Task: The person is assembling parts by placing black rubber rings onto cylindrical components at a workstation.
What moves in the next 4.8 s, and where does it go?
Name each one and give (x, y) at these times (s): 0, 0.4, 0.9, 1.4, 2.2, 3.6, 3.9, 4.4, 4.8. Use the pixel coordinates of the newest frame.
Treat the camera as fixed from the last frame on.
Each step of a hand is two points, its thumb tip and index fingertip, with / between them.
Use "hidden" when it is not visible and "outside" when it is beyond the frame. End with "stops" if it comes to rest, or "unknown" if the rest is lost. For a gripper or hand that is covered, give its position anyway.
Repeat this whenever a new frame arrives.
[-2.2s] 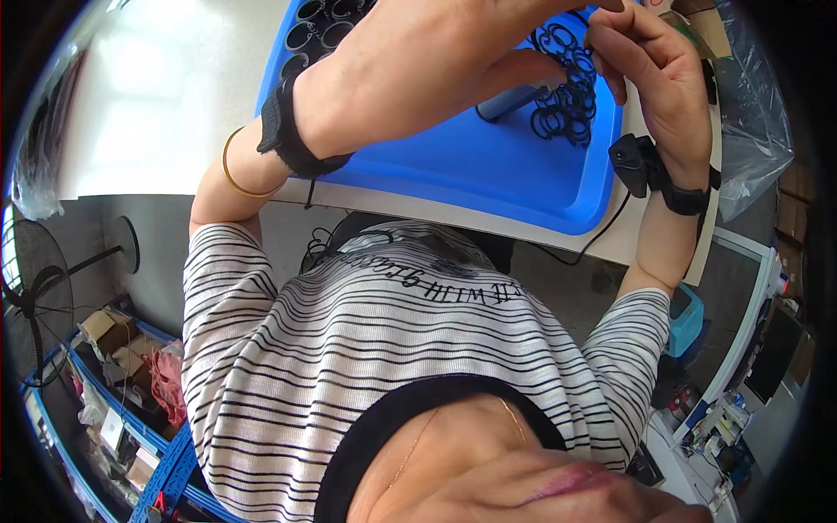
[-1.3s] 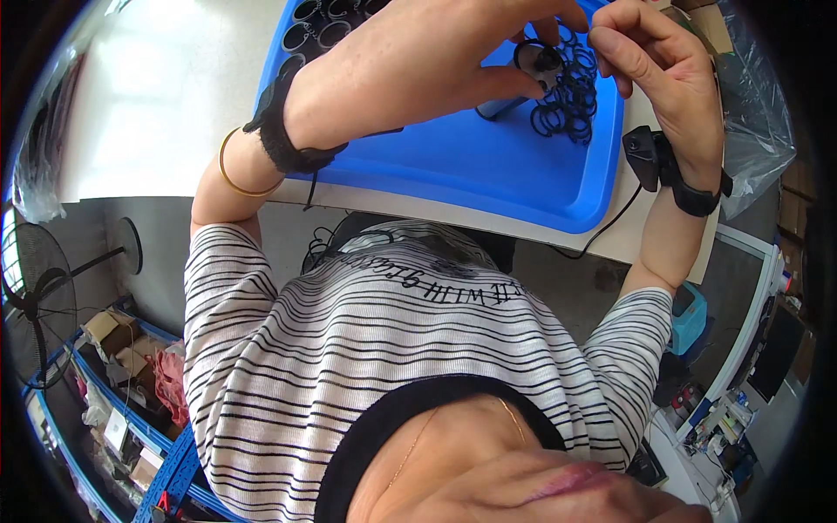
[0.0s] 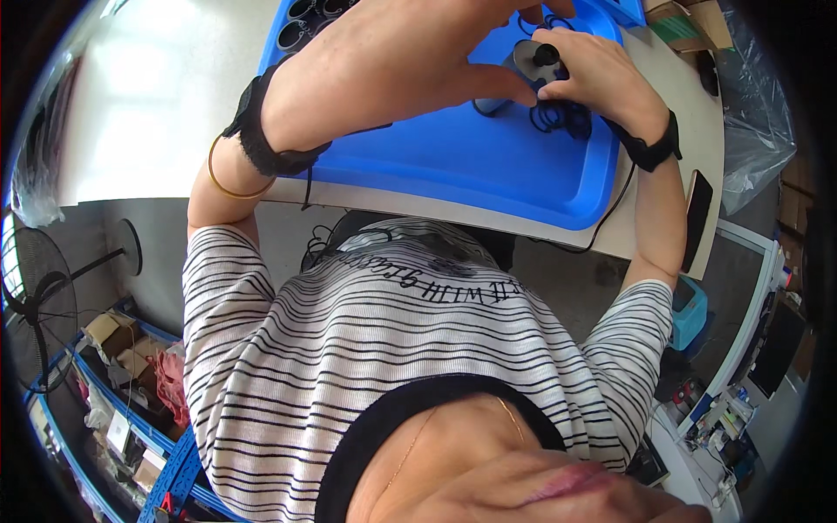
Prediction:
black open retaining ring: hidden (577, 43) (590, 23) (574, 17) hidden hidden hidden outside outside
left hand: (524, 92)/(560, 8) (528, 91)/(554, 9) (537, 22)/outside (540, 19)/outside outside outside (409, 2)/outside (436, 6)/outside (466, 17)/outside
right hand: (545, 81)/(530, 35) (574, 59)/(576, 25) (589, 62)/(587, 0) (570, 66)/outside (687, 214)/(730, 213) unknown

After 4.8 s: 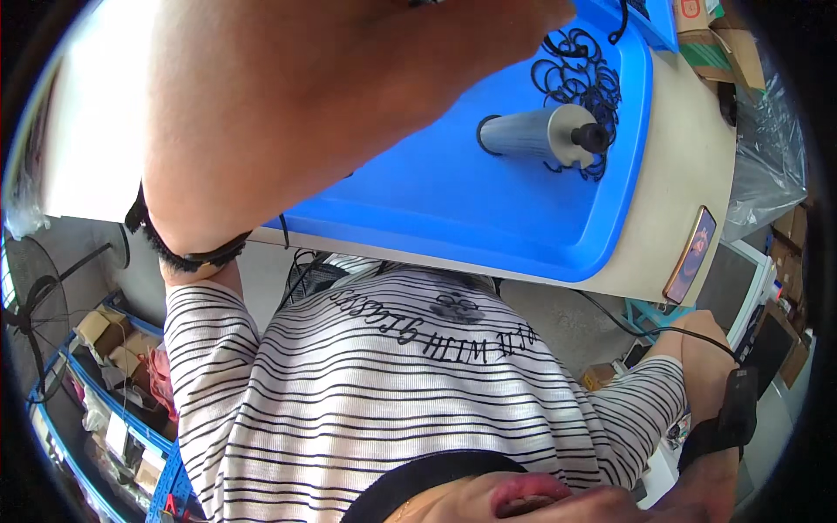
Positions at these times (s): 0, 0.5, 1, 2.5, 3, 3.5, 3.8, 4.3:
black open retaining ring: (583, 18) (581, 24) (574, 19) (587, 25) (591, 59) (619, 43) (625, 35) (639, 37)
left hand: (490, 60)/(540, 10) (498, 65)/(543, 22) (495, 60)/(536, 17) (546, 5)/outside (572, 45)/(598, 2) (578, 61)/outside (581, 64)/outside (592, 31)/outside
right hand: outside outside outside/(637, 521) unknown

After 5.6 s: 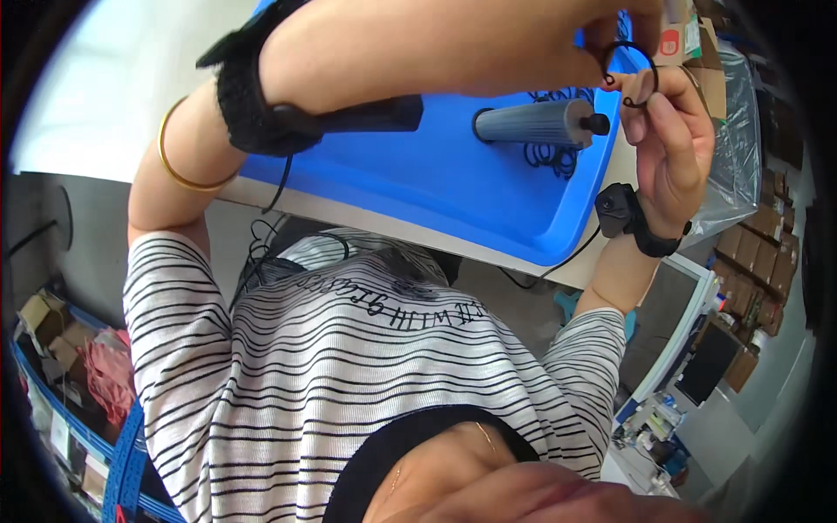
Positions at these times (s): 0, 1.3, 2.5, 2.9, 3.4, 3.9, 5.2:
black open retaining ring: (629, 73) (649, 110) (629, 83) (630, 85) (630, 84) (649, 103) (613, 91)
left hand: (608, 76)/(645, 46) (608, 119)/(645, 70) (609, 96)/(643, 56) (610, 96)/(646, 56) (615, 98)/(652, 57) (605, 80)/(622, 63) (591, 110)/(645, 67)
right hand: (659, 102)/(637, 81) (694, 112)/(656, 116) (662, 98)/(638, 88) (664, 98)/(637, 88) (665, 99)/(638, 92) (653, 124)/(677, 104) (643, 108)/(648, 56)

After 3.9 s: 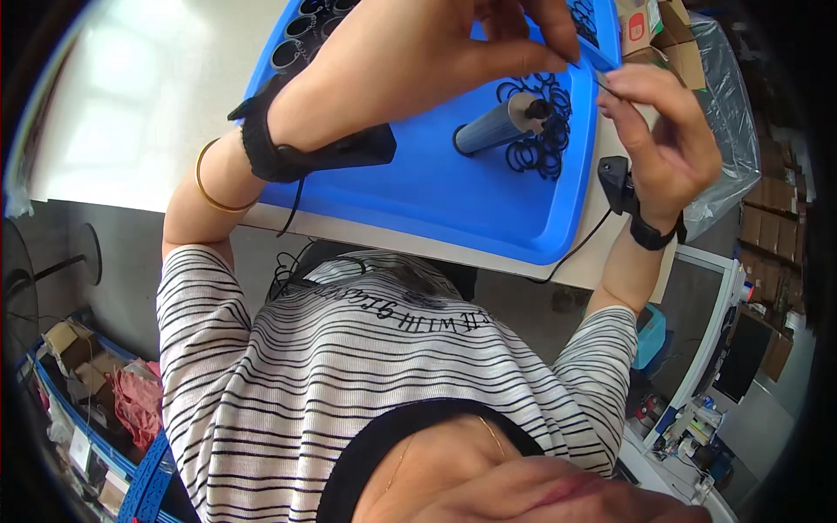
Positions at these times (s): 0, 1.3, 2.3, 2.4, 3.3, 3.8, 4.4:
black open retaining ring: (592, 77) (560, 77) (523, 112) stops
left hand: (544, 67)/(553, 48) (537, 97)/(577, 44) (511, 134)/(525, 77) stops
right hand: (608, 98)/(622, 71) (593, 84)/(593, 37) (641, 94)/(636, 71) (640, 91)/(635, 72) (582, 107)/(569, 83) (555, 132)/(548, 118) (553, 134)/(547, 117)

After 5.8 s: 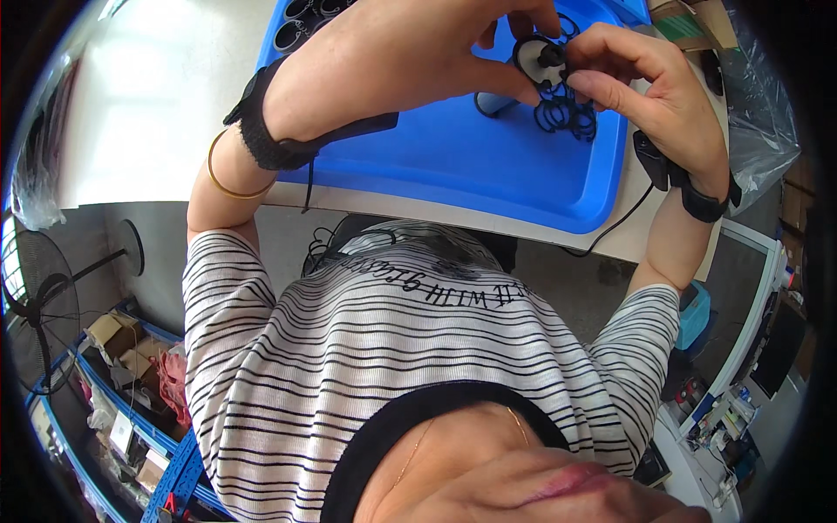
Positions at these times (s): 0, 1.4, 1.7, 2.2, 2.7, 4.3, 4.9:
black open retaining ring: (540, 63) (544, 64) (546, 64) (620, 16) hidden hidden hidden
black open retaining ring: hidden hidden hidden hidden hidden (628, 32) (587, 39)
left hand: (527, 90)/(539, 31) (526, 83)/(535, 33) (523, 84)/(535, 33) (541, 94)/(602, 4) (515, 84)/(566, 7) (529, 16)/outside outside
right hand: (580, 87)/(572, 70) (582, 85)/(573, 63) (579, 82)/(568, 63) (653, 37)/(646, 34) (689, 9)/(687, 14) (633, 15)/(628, 19) (593, 21)/(593, 9)

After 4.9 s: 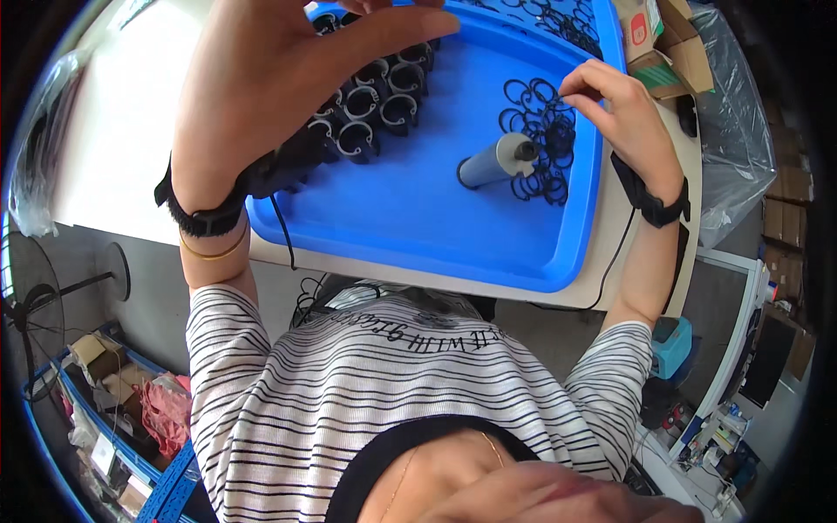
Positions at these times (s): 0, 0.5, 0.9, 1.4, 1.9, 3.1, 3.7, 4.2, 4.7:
black open retaining ring: (562, 107) (549, 102) (588, 96) (558, 125) (548, 81) (556, 87) stops
left hand: (482, 18)/outside outside (529, 58)/(535, 24) (513, 109)/(505, 101) (519, 69)/(509, 81) (526, 105)/(526, 109) (526, 96)/(523, 109) (534, 122)/(536, 114) (527, 108)/(538, 107)
right hand: (569, 89)/(570, 76) (557, 95)/(555, 84) (580, 87)/(570, 79) (573, 101)/(572, 53) (575, 119)/(564, 103) (593, 101)/(567, 99) (591, 102)/(567, 96) unknown

